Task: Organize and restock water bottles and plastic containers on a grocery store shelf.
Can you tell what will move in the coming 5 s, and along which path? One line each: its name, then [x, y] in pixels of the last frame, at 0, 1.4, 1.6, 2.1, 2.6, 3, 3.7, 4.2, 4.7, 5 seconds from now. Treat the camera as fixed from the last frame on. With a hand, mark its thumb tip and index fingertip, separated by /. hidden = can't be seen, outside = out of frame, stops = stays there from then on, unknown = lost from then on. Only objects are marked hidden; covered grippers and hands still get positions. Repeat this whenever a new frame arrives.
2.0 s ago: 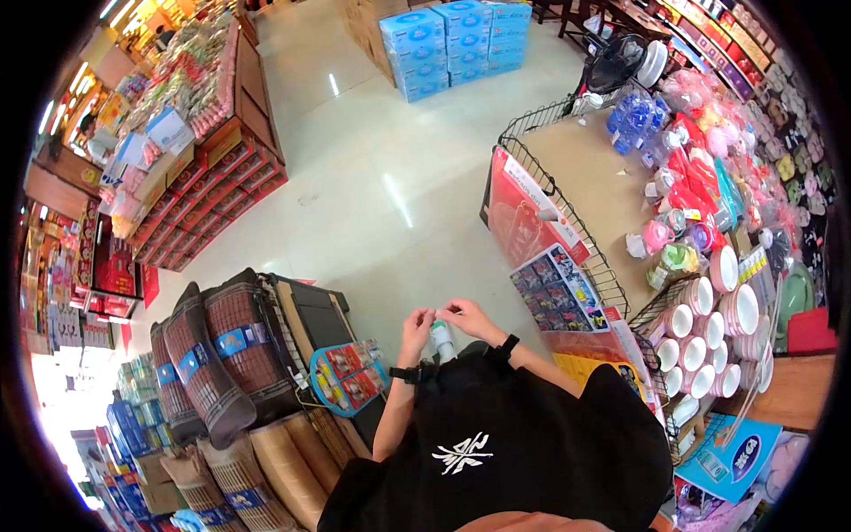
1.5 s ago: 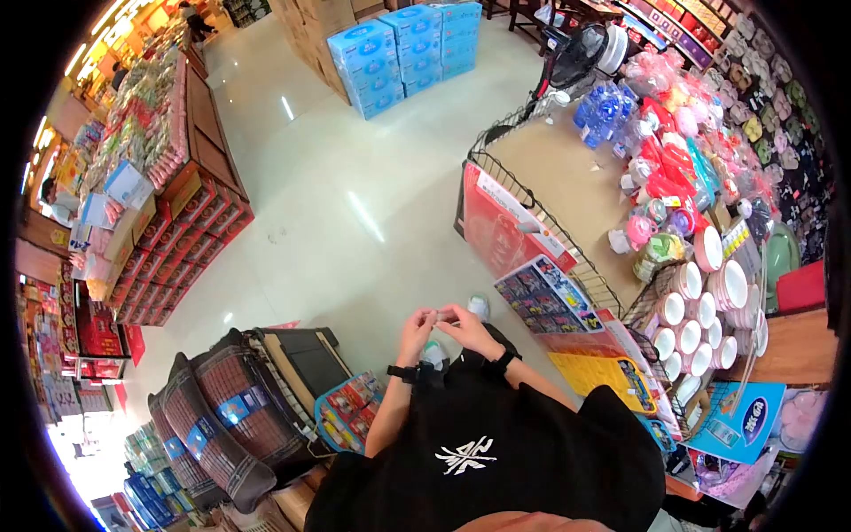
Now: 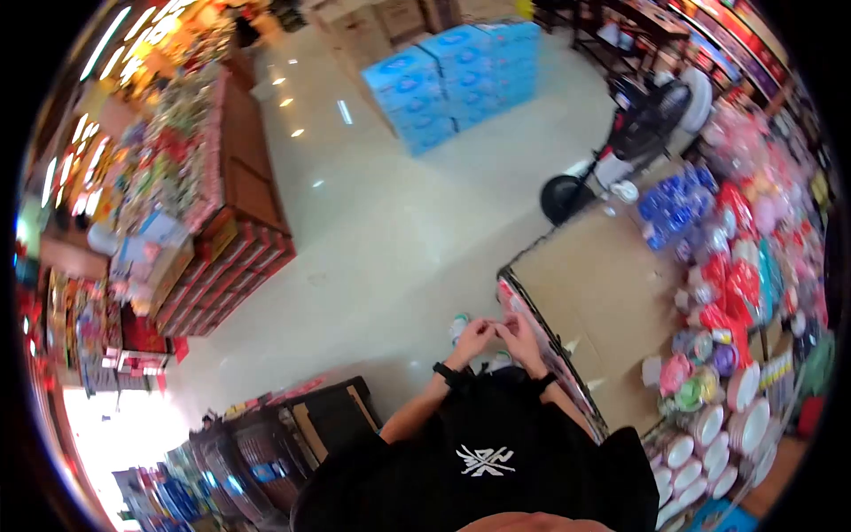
clear bottle with white lid: [620, 196] [620, 201] [617, 202] [620, 206] [596, 251] [543, 288] [427, 394] [411, 441] [409, 477] [400, 504]
left hand: [495, 321]/[498, 322] [477, 284]/[477, 287] [478, 284]/[477, 287] [492, 287]/[488, 288] [496, 288]/[493, 286] [499, 316]/[496, 305] [434, 389]/[429, 371] [413, 436]/[411, 425] [407, 485]/[406, 471] [397, 507]/[399, 498]
right hand: [501, 321]/[502, 316] [608, 199]/[622, 194] [612, 201]/[626, 198] [610, 207]/[623, 208] [581, 261]/[591, 247] [546, 307]/[550, 278] [435, 414]/[420, 390] [422, 451]/[404, 424] [416, 475]/[394, 461] [402, 505]/[387, 496]

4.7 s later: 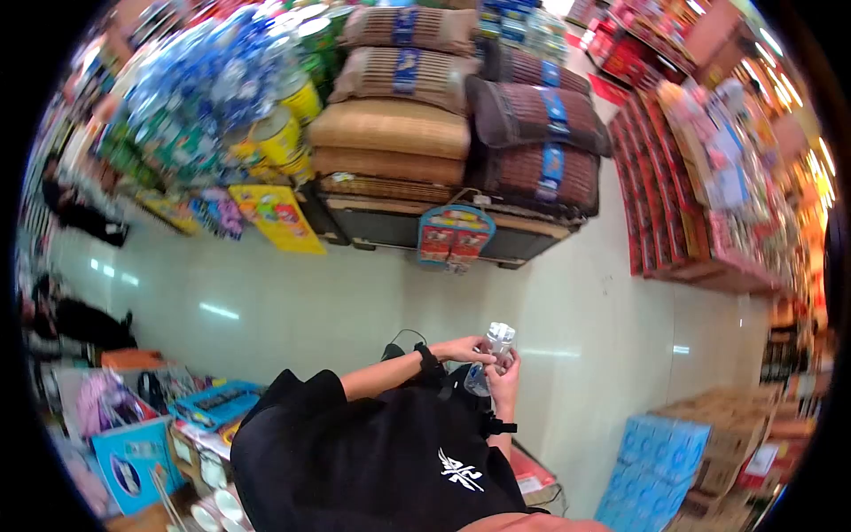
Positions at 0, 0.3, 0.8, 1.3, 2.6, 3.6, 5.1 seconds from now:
clear bottle with white lid: [492, 355] [462, 318] [402, 242] [348, 228] [267, 176] [281, 83] [280, 80]
left hand: [493, 358]/[491, 347] [463, 316]/[461, 313] [404, 237]/[399, 234] [349, 224]/[345, 224] [261, 179]/[266, 169] [276, 92]/[270, 85] [270, 104]/[267, 89]
right hand: [488, 361]/[511, 345] [461, 322]/[473, 305] [405, 246]/[409, 229] [351, 229]/[350, 216] [260, 182]/[272, 165] [275, 87]/[286, 66] [277, 98]/[292, 74]

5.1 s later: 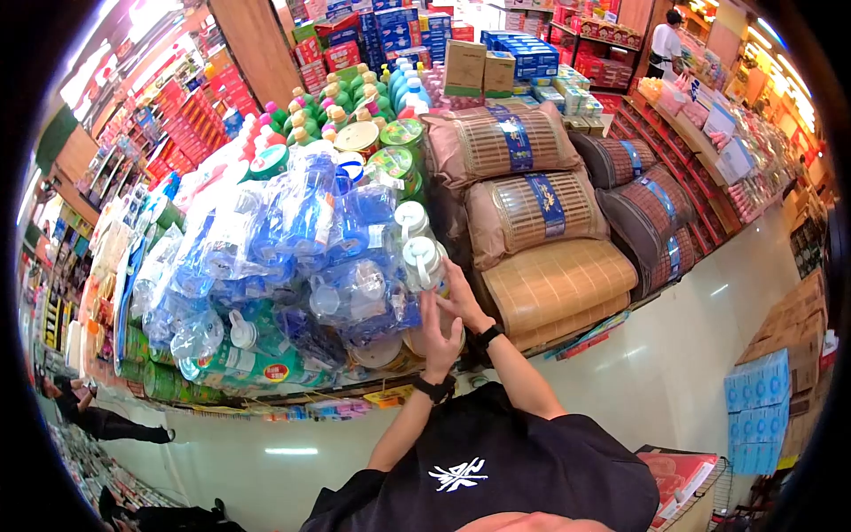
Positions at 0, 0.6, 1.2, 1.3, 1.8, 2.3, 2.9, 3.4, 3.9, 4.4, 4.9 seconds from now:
left hand: [458, 316]/[434, 292] [457, 360]/[456, 348] [473, 405]/[473, 399] [477, 405]/[476, 399] [534, 442]/[529, 440] [597, 470]/[597, 462] [632, 471]/[630, 468] [675, 439]/[670, 440] [689, 438]/[681, 440] [706, 446]/[702, 444] [714, 458]/[711, 458]
right hand: [433, 292]/[443, 254] [471, 344]/[476, 333] [476, 407]/[477, 399] [483, 408]/[484, 399] [547, 439]/[550, 431] [603, 468]/[609, 461] [629, 477]/[632, 474] [677, 447]/[674, 448] [686, 449]/[685, 450] [712, 458]/[712, 457] [721, 462]/[720, 461]

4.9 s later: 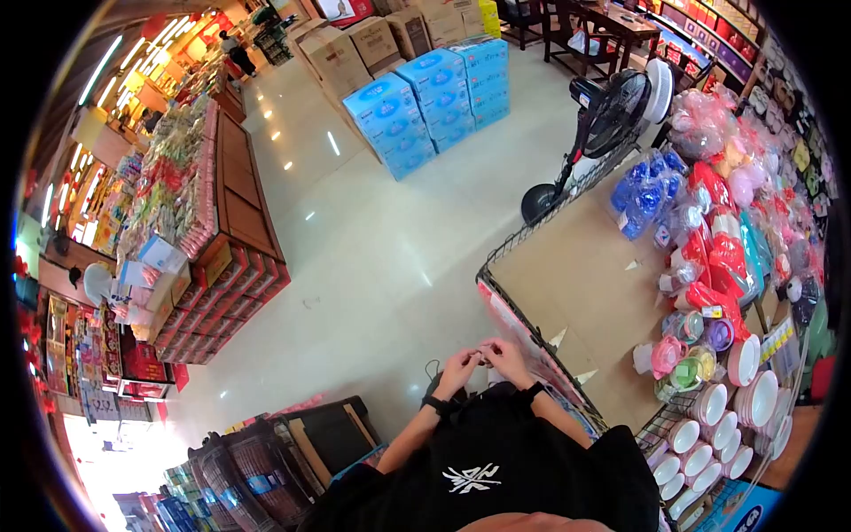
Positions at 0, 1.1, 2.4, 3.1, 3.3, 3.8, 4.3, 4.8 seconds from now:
blue bottle in plastic wrap: [641, 207] [641, 207] [649, 208] [530, 274] [495, 290] [423, 340] [383, 376] [357, 403]
left hand: [477, 354]/[479, 350] [551, 253]/[555, 249] [520, 292]/[520, 291] [530, 280]/[525, 256] [494, 296]/[483, 270] [413, 347]/[401, 326] [369, 389]/[357, 369] [338, 413]/[332, 402]
right hand: [483, 348]/[482, 342] [602, 215]/[602, 211] [635, 208]/[662, 212] [539, 263]/[542, 237] [494, 290]/[502, 259] [414, 354]/[411, 312] [372, 394]/[367, 359] [341, 417]/[333, 386]

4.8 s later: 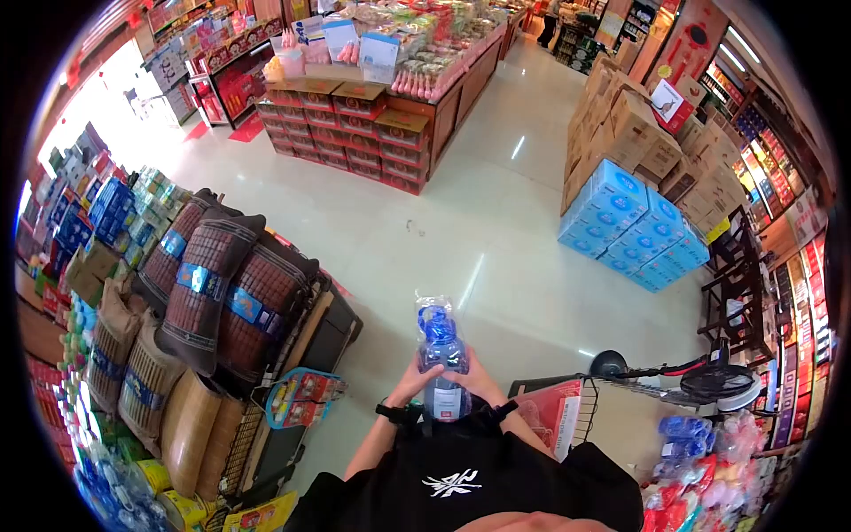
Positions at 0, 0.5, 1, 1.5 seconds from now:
blue bottle in plastic wrap: [443, 364] [398, 325] [371, 326] [350, 366]
left hand: [442, 363]/[432, 344] [389, 325]/[382, 318] [374, 327]/[350, 332] [354, 361]/[335, 373]
right hand: [444, 370]/[455, 338] [398, 327]/[404, 297] [383, 323]/[376, 306] [359, 357]/[346, 351]

